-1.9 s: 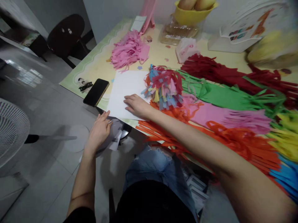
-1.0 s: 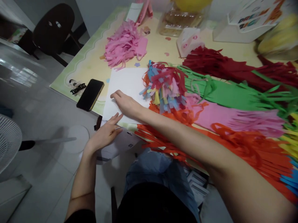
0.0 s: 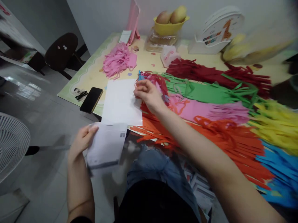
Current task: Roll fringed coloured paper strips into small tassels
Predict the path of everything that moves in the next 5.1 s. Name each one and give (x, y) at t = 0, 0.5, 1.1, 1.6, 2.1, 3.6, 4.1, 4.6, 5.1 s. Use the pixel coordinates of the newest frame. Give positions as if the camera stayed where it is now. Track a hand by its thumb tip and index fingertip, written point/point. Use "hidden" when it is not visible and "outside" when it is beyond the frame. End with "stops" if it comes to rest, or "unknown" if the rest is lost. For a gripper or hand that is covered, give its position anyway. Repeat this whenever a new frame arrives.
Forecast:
printed tassel garland packaging bag: (106, 146) (159, 155) (146, 149) (128, 110) (125, 108) (134, 110) (130, 110) (129, 110) (146, 122)
bunch of multicoloured paper tassels: (156, 85) (156, 85) (156, 85) (156, 85) (158, 82) (169, 123) (165, 121) (173, 130) (187, 147)
left hand: (101, 126)/(102, 132) (132, 133)/(131, 137) (90, 129)/(95, 120) (115, 114)/(105, 105) (135, 121)/(136, 116) (144, 119)/(143, 116) (113, 102)/(111, 101) (109, 100)/(107, 99) (115, 124)/(112, 115)
right hand: (134, 92)/(137, 84) (161, 136)/(171, 119) (169, 156)/(159, 137) (134, 78)/(136, 65) (162, 83)/(152, 70) (152, 133)/(145, 127) (147, 129)/(139, 125) unknown

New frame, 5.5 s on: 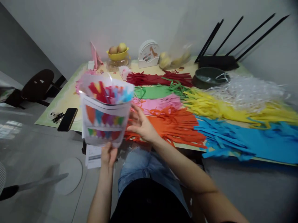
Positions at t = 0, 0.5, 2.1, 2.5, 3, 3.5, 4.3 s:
printed tassel garland packaging bag: (105, 115) (129, 126) (149, 143) (137, 133) (150, 144) (151, 147) (151, 154)
bunch of multicoloured paper tassels: (108, 93) (129, 106) (153, 127) (138, 116) (152, 124) (153, 125) hidden
left hand: (112, 140)/(108, 131) (128, 138)/(122, 131) (145, 154)/(140, 147) (140, 148)/(134, 145) (135, 129)/(126, 123) (133, 127)/(131, 127) (140, 128)/(140, 127)
right hand: (125, 122)/(128, 104) (137, 134)/(137, 123) (144, 129)/(149, 133) (163, 105)/(163, 104) (162, 127)/(167, 122) (165, 128)/(166, 121) (165, 130)/(156, 126)

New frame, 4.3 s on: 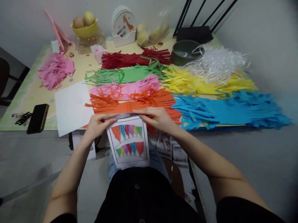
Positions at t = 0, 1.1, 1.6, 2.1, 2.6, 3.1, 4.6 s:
printed tassel garland packaging bag: (129, 142) (129, 142) (130, 144) (130, 143) (129, 144) (128, 143) (91, 147)
left hand: (116, 118)/(117, 116) (127, 117)/(123, 123) (127, 120)/(131, 120) (118, 124)/(120, 121) (114, 124)/(118, 124) (109, 125)/(114, 124) (83, 139)/(82, 134)
right hand: (140, 116)/(131, 113) (136, 115)/(130, 116) (137, 119)/(131, 119) (139, 121)/(131, 121) (139, 121)/(131, 122) (139, 121)/(130, 124) (95, 134)/(92, 134)

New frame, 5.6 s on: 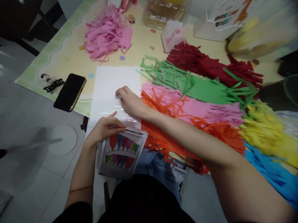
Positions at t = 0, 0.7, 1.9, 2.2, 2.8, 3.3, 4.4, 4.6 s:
printed tassel garland packaging bag: (121, 153) (122, 154) (205, 207) (209, 212) (206, 204) (205, 202) outside outside
left hand: (125, 130)/(125, 130) (125, 129)/(125, 130) (199, 169)/(198, 164) (203, 174)/(204, 170) (195, 170)/(196, 169) (199, 171)/(206, 162) outside outside
right hand: (123, 100)/(115, 97) (123, 101)/(114, 99) (225, 182)/(236, 168) (225, 181)/(238, 172) (222, 177)/(217, 175) (220, 175)/(216, 174) outside/(215, 202) (226, 220)/(216, 213)

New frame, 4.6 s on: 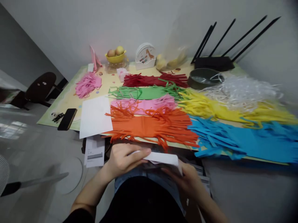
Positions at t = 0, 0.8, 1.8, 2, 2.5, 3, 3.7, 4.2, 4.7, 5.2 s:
white sticker backing sheet: (95, 116) (93, 105) (95, 107) stops
orange fringed paper strip: hidden (144, 125) (146, 123) (146, 122) (105, 111) (98, 104) (142, 102) (147, 102) (146, 102) (143, 104)
left hand: (145, 164)/(149, 151) (103, 120)/(103, 114) (143, 126)/(145, 126) (140, 124)/(142, 124) (92, 115)/(88, 119) (104, 114)/(104, 110) (132, 99)/(129, 96) (127, 106)/(134, 99) (133, 107)/(134, 92) (132, 105)/(127, 103)
right hand: (165, 167)/(163, 168) (200, 172)/(199, 179) (146, 139)/(143, 137) (143, 134)/(142, 134) (154, 121)/(155, 112) (149, 123)/(146, 114) (162, 94)/(159, 95) (176, 95)/(168, 99) (178, 90)/(158, 88) (162, 102)/(163, 101)

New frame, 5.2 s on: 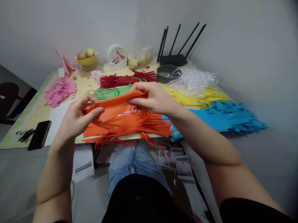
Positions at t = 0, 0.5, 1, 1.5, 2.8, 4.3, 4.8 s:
orange fringed paper strip: (115, 106) (117, 106) (116, 106) (118, 107) (119, 114) (129, 101) (136, 108)
left hand: (104, 110)/(98, 108) (97, 114)/(103, 113) (106, 114)/(103, 110) (103, 113)/(107, 108) (107, 118)/(108, 120) (124, 97)/(127, 94) (114, 98)/(118, 100)
right hand: (129, 102)/(130, 101) (133, 102)/(134, 104) (127, 106)/(126, 100) (130, 104)/(126, 104) (130, 114)/(126, 115) (127, 94)/(125, 95) (162, 68)/(164, 68)

